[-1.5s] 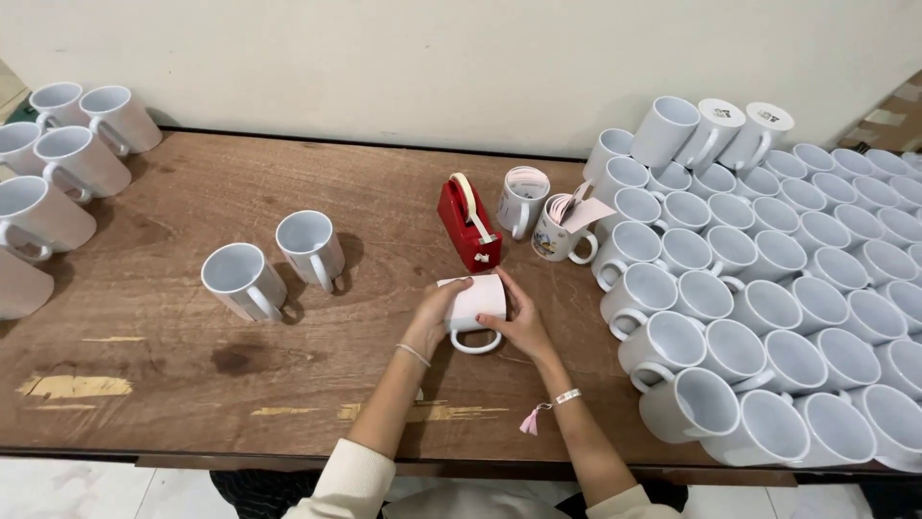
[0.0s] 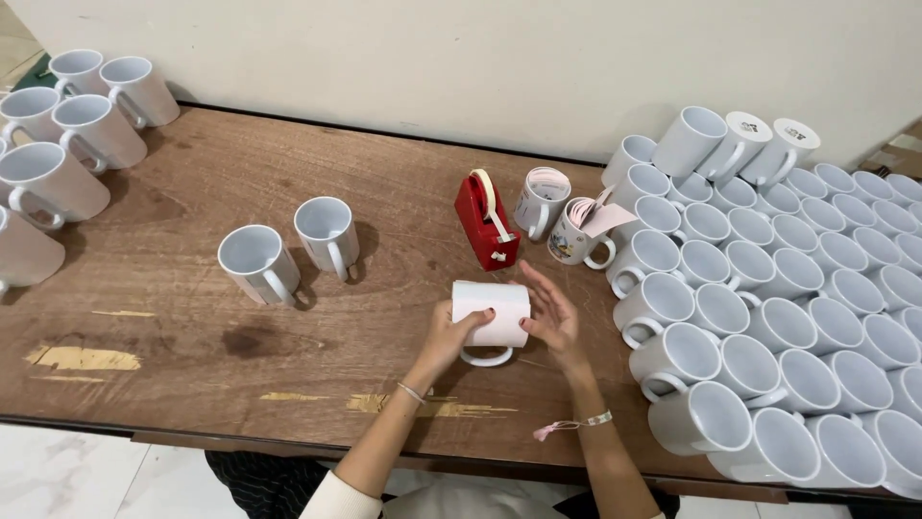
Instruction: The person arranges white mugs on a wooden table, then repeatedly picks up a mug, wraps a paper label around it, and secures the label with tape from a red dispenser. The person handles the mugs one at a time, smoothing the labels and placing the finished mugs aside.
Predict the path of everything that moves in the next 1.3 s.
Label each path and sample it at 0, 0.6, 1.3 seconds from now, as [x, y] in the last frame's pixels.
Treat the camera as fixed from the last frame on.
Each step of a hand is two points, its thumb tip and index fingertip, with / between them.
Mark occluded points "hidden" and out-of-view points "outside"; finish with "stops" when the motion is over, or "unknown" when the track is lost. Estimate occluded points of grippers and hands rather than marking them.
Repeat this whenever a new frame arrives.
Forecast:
white mug with pink paper label: [490, 316] [481, 310] [452, 297]
left hand: [496, 311]/[486, 313] [490, 308]/[475, 320] [462, 298]/[443, 311]
right hand: [517, 324]/[527, 269] [531, 291]/[517, 254] [509, 245]/[510, 245]

